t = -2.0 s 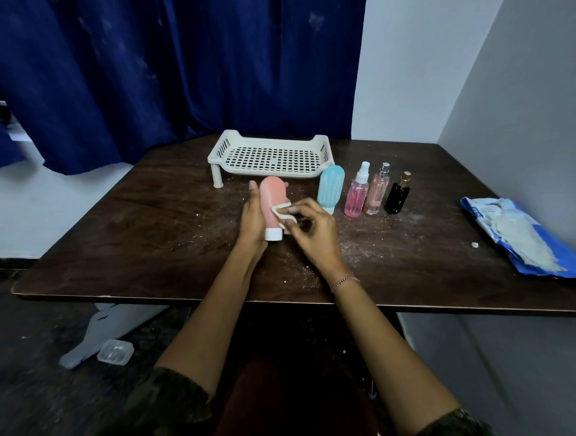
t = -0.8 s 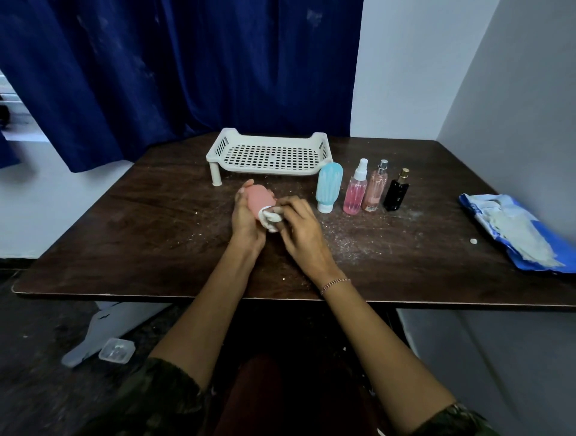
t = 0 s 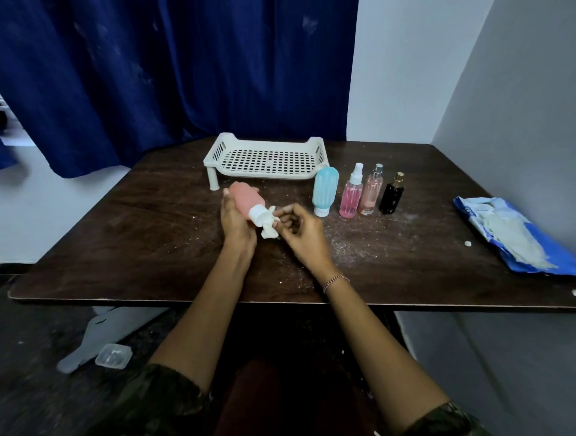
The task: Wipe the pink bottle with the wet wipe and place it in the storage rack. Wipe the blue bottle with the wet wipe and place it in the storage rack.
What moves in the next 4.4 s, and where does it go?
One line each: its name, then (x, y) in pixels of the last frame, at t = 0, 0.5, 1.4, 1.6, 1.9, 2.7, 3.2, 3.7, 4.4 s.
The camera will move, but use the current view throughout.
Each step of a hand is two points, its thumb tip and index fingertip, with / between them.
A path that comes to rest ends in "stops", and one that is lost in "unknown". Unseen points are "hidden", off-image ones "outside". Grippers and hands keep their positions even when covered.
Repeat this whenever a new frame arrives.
pink squeeze bottle with white cap: (248, 202) (256, 190) (235, 141) (227, 140) (225, 145) stops
blue squeeze bottle with white cap: (325, 191) (325, 191) (325, 191) (325, 191) (325, 191) (325, 191) (325, 191) (322, 193) (288, 191)
crumpled white wet wipe: (269, 225) (278, 225) (280, 230) stops
left hand: (227, 190)/(242, 187) (241, 171)/(246, 165) (227, 125)/(229, 119) (220, 128)/(221, 122) (219, 133)/(220, 128) (221, 109)/(219, 99) (319, 155)/(323, 150) (315, 181)/(316, 176) (280, 187)/(278, 180)
right hand: (275, 225)/(275, 217) (281, 212)/(281, 208) (228, 157)/(243, 149) (222, 157)/(236, 151) (221, 161)/(234, 154) (253, 132)/(262, 107) (337, 158)/(333, 153) (331, 176)/(324, 167) (295, 197)/(296, 184)

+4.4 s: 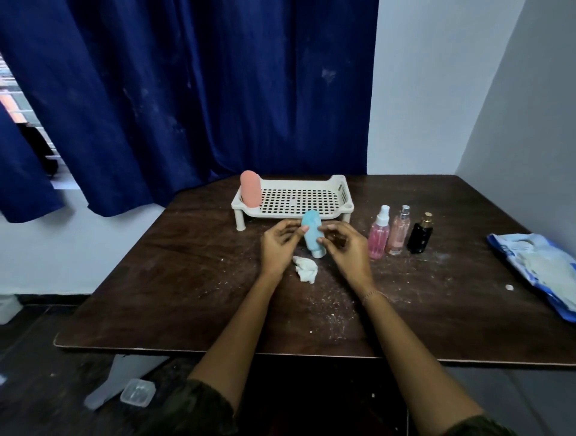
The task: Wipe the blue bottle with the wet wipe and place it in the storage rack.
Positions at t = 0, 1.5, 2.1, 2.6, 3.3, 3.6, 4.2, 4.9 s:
blue squeeze bottle with white cap: (313, 234) (299, 235) (304, 243) (307, 244) (302, 246) stops
crumpled white wet wipe: (306, 269) (323, 208) (308, 216) (313, 216) (300, 228) (296, 233) (299, 236) (307, 244)
left hand: (305, 230)/(303, 223) (290, 219)/(302, 210) (299, 227)/(313, 217) (305, 229)/(313, 216) (293, 219)/(304, 210) (293, 218)/(298, 212) (297, 218)/(298, 211) (303, 224)/(299, 209)
right hand: (320, 240)/(321, 227) (318, 213)/(323, 199) (314, 220)/(311, 208) (320, 220)/(314, 208) (305, 234)/(301, 225) (299, 238)/(298, 228) (303, 241)/(301, 231) (304, 245)/(304, 237)

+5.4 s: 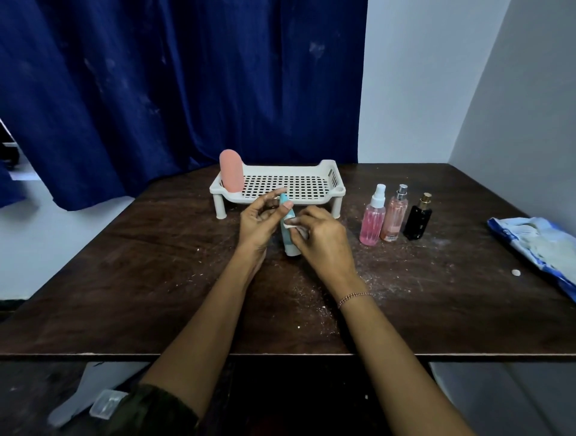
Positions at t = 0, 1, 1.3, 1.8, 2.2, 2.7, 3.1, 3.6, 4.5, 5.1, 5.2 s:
crumpled white wet wipe: (293, 227) (292, 240) (292, 243) (294, 244) (293, 243) (294, 239) (285, 241) (290, 233) (287, 231) (295, 224) (294, 223)
left hand: (291, 206)/(286, 189) (286, 204)/(282, 189) (286, 204)/(281, 189) (281, 202)/(278, 189) (272, 200)/(278, 188) (268, 199)/(281, 189) (271, 200)/(283, 191) (276, 199)/(287, 191) (283, 201)/(294, 188) (287, 201)/(299, 189) (288, 202)/(299, 189)
right hand: (292, 231)/(290, 222) (289, 243)/(288, 234) (289, 246)/(289, 239) (290, 247)/(290, 240) (291, 246)/(288, 238) (294, 241)/(290, 233) (288, 241)/(285, 234) (292, 235)/(294, 227) (288, 237)/(288, 230) (297, 228)/(299, 221) (298, 227)/(299, 218)

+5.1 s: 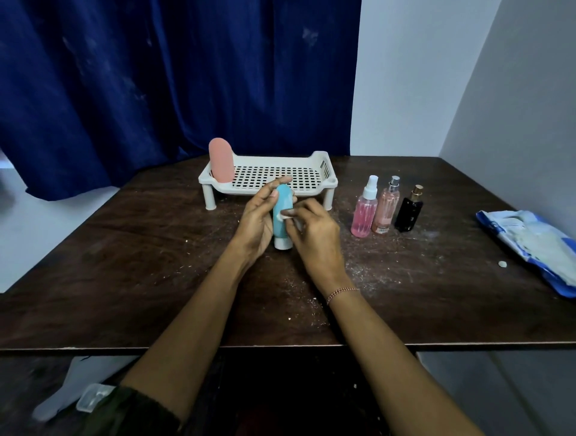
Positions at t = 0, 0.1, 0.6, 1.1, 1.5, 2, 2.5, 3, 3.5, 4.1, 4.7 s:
crumpled white wet wipe: (286, 216) (286, 214) (283, 213) (289, 207) (295, 204) (298, 202) (296, 203) (290, 205) (302, 201) (299, 209) (297, 211)
left hand: (279, 192)/(290, 180) (279, 192)/(291, 179) (282, 194)/(295, 181) (284, 195)/(297, 183) (283, 196)/(299, 184) (282, 194)/(297, 188) (280, 192)/(297, 192) (282, 192)/(297, 191) (281, 194)/(296, 192) stops
right hand: (288, 219)/(290, 212) (289, 218)/(291, 210) (287, 218)/(288, 210) (293, 211)/(295, 204) (298, 206)/(301, 198) (299, 205)/(301, 198) (297, 207)/(301, 198) (296, 206)/(299, 198) (305, 203)/(307, 194) (296, 209)/(301, 204) (297, 209)/(299, 203)

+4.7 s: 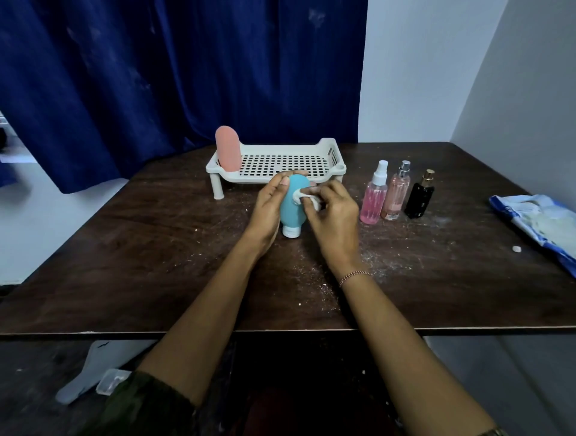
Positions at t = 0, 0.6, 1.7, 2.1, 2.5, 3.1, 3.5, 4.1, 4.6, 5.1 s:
blue squeeze bottle with white cap: (293, 205) (291, 200) (294, 200) (294, 199) (296, 205) (292, 203) (288, 201) (284, 200) stops
crumpled white wet wipe: (305, 198) (295, 208) (296, 205) (289, 206) (312, 187) (308, 194) (303, 202) (301, 212) (299, 218) (301, 210)
left hand: (286, 181)/(301, 175) (281, 178)/(295, 170) (285, 178)/(296, 172) (287, 180)/(299, 172) (291, 180)/(302, 174) (285, 177)/(296, 172) (277, 177)/(289, 172) (277, 177)/(283, 172) stops
right hand: (305, 196)/(308, 190) (294, 208)/(297, 202) (296, 208)/(296, 203) (296, 204)/(296, 197) (313, 185)/(316, 177) (310, 193)/(312, 178) (304, 201)/(306, 195) (300, 213)/(302, 206) (298, 219)/(300, 212) (299, 212)/(300, 205)

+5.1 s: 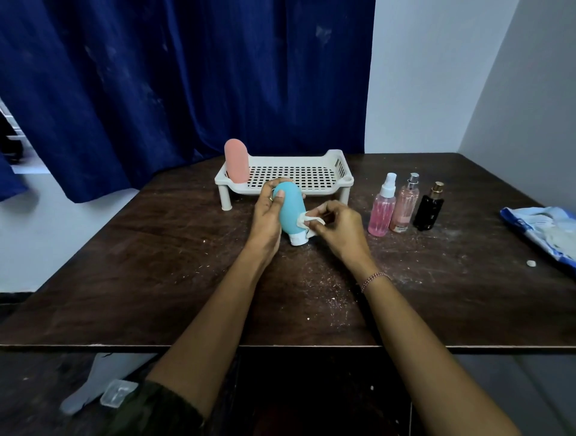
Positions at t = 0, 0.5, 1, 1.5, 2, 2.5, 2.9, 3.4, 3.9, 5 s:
blue squeeze bottle with white cap: (292, 212) (292, 211) (293, 212) (287, 211) (287, 210) (282, 213) (278, 211) (278, 211) (281, 210) (287, 217)
crumpled white wet wipe: (309, 222) (303, 218) (304, 214) (305, 225) (303, 222) (293, 224) (287, 228) (286, 231) (284, 231) (302, 205)
left hand: (283, 191)/(288, 183) (284, 192)/(288, 185) (284, 193)/(289, 185) (274, 193)/(280, 182) (275, 191)/(277, 181) (280, 182)/(282, 180) (268, 189)/(280, 182) (268, 188)/(282, 181) (274, 188)/(289, 181) (279, 187)/(291, 180)
right hand: (307, 224)/(308, 217) (304, 221)/(304, 210) (302, 212)/(305, 206) (302, 225)/(302, 218) (301, 221)/(300, 206) (295, 224)/(290, 206) (289, 227)/(288, 219) (286, 228)/(281, 219) (286, 232)/(279, 225) (310, 207)/(309, 197)

